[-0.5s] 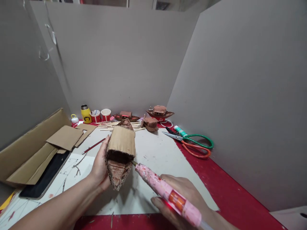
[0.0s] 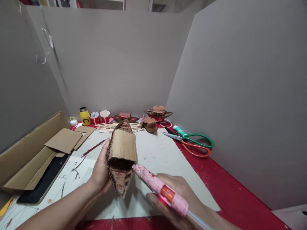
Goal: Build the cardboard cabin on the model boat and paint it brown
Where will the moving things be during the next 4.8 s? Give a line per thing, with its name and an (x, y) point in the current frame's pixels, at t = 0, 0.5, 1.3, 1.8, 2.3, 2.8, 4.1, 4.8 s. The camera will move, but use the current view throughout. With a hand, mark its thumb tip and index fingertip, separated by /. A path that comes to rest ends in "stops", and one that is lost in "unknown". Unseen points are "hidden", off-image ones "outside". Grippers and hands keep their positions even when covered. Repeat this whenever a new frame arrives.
cardboard model boat with tan cabin: (122, 155) (118, 150) (140, 178) (136, 175) (136, 175) (136, 175) (136, 175) (133, 179)
pink hot glue gun: (158, 187) (182, 183) (177, 167) stops
small rounded corrugated cardboard piece: hidden hidden (117, 150) (119, 148) (124, 144) (145, 173) (145, 181) (133, 185)
left hand: (110, 140)/(122, 137) (114, 141)/(123, 141) (131, 160)/(138, 172) (121, 155)/(118, 145) (120, 151)/(119, 153) (129, 174)/(136, 160) (128, 162)/(125, 167) (127, 159)/(136, 159)
right hand: (148, 191)/(156, 199) (170, 184)/(172, 184) (154, 178)/(146, 162) (159, 176)/(149, 164) (158, 168)/(155, 172) (146, 178)/(152, 183) (153, 183)/(154, 187) (143, 189)/(141, 193)

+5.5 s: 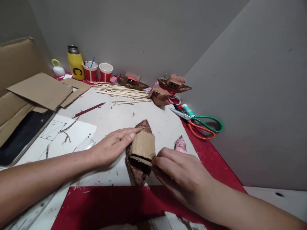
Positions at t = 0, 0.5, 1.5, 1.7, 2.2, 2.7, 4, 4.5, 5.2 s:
cardboard model boat with tan cabin: (141, 151) (143, 152) (143, 148) (143, 148) (140, 147) (145, 148) (157, 165) hidden (172, 209)
small rounded corrugated cardboard piece: (141, 160) (143, 161) (141, 158) (140, 159) (137, 158) (142, 155) (161, 175) hidden outside
left hand: (137, 133)/(142, 130) (136, 143)/(143, 131) (133, 144)/(141, 127) (129, 147)/(140, 129) (128, 148)/(140, 129) (142, 162)/(137, 123) (147, 144)/(162, 144) unknown
right hand: (159, 165)/(158, 177) (161, 164)/(158, 176) (147, 161)/(149, 164) (149, 159)/(150, 170) (142, 159)/(144, 167) (170, 164)/(173, 144) (170, 185)/(219, 119) unknown

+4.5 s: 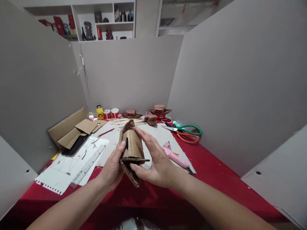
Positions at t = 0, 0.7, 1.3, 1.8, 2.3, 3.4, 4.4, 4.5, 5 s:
cardboard model boat with tan cabin: (131, 151) (134, 149) (134, 151) (133, 153) (130, 152) (126, 150) (123, 143) (124, 142) (124, 139)
small rounded corrugated cardboard piece: (135, 161) (138, 159) (137, 158) (135, 158) (130, 155) (126, 154) (122, 148) (122, 148) (121, 145)
left hand: (126, 141)/(134, 138) (127, 143)/(132, 137) (128, 141)/(136, 139) (128, 142)/(134, 141) (128, 143)/(136, 144) (125, 141)/(131, 142) (114, 131)/(127, 133) (115, 133)/(126, 132) (117, 134)/(127, 133)
right hand: (133, 163)/(134, 129) (132, 158)/(132, 128) (134, 161)/(134, 130) (135, 158)/(131, 136) (131, 155)/(128, 134) (127, 147)/(132, 153) (116, 141)/(123, 116) (116, 139)/(123, 115) (130, 131)/(135, 113)

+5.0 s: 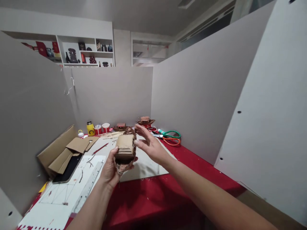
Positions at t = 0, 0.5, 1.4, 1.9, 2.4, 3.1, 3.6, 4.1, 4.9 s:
cardboard model boat with tan cabin: (125, 150) (127, 153) (118, 155) (113, 158) (106, 164) (108, 156) (108, 156) (107, 159) (109, 159)
small rounded corrugated cardboard piece: (124, 157) (126, 159) (117, 162) (113, 167) (107, 177) (108, 165) stops
scissors with green and orange handles: (166, 137) (166, 137) (167, 136) (167, 133) (167, 130) (147, 158) (140, 156) (136, 155) (137, 156)
left hand: (120, 147)/(127, 145) (122, 151)/(128, 150) (110, 153)/(112, 149) (104, 151)/(114, 150) (96, 159)/(100, 154) (96, 152)/(113, 147) (98, 152)/(111, 145) (98, 153)/(114, 149) (101, 153)/(115, 152)
right hand: (133, 141)/(132, 126) (132, 153)/(131, 134) (165, 141)/(165, 137) unknown

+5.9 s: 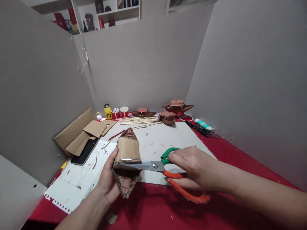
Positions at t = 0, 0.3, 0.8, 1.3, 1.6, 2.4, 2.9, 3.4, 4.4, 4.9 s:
cardboard model boat with tan cabin: (128, 159) (130, 160) (132, 162) (132, 161) (131, 161) (133, 164) (134, 164) (118, 156) (123, 159) (125, 159)
small rounded corrugated cardboard piece: (126, 168) (129, 170) (132, 172) (132, 170) (132, 169) (134, 173) (132, 170) (118, 166) (124, 169) (125, 169)
scissors with green and orange handles: (161, 167) (161, 166) (162, 168) (165, 168) (166, 166) (166, 168) (167, 172) (176, 160) (159, 163) (158, 163)
left hand: (119, 149)/(132, 151) (122, 150)/(135, 152) (126, 151)/(137, 154) (127, 151)/(135, 153) (128, 152)/(136, 153) (132, 154)/(139, 156) (132, 153)/(138, 156) (107, 146)/(125, 141) (114, 147)/(123, 143) (116, 146)/(125, 143)
right hand: (167, 175)/(175, 171) (168, 174)/(173, 168) (168, 178)/(179, 175) (171, 175)/(181, 173) (173, 173)/(182, 170) (172, 173)/(182, 169) (174, 179)/(187, 175) (169, 181)/(182, 180) (162, 171)/(171, 161) (159, 170)/(173, 160)

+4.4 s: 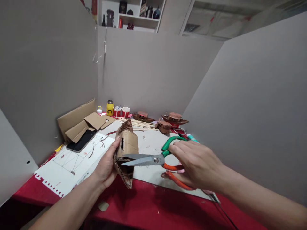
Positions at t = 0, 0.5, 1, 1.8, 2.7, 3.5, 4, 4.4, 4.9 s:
cardboard model boat with tan cabin: (126, 151) (127, 152) (127, 152) (125, 150) (124, 150) (122, 164) (136, 177) (139, 173) (141, 174)
small rounded corrugated cardboard piece: (125, 160) (126, 161) (127, 159) (126, 157) (126, 158) (127, 172) (143, 185) (141, 177) (143, 177)
scissors with green and orange handles: (161, 160) (159, 160) (161, 160) (172, 159) (154, 179) stops
left hand: (121, 138)/(128, 137) (122, 138)/(128, 137) (123, 139)/(130, 140) (118, 136)/(127, 136) (114, 135)/(121, 131) (117, 147)/(119, 139) (127, 155)/(130, 146) (126, 153)/(137, 151) (131, 154)/(135, 150)
right hand: (163, 167)/(172, 160) (161, 166)/(173, 160) (165, 160)/(179, 162) (170, 168)/(184, 165) (155, 174)/(150, 154) (120, 174)/(114, 140) (136, 185)/(125, 151) (142, 185)/(134, 145) (141, 183)/(134, 149)

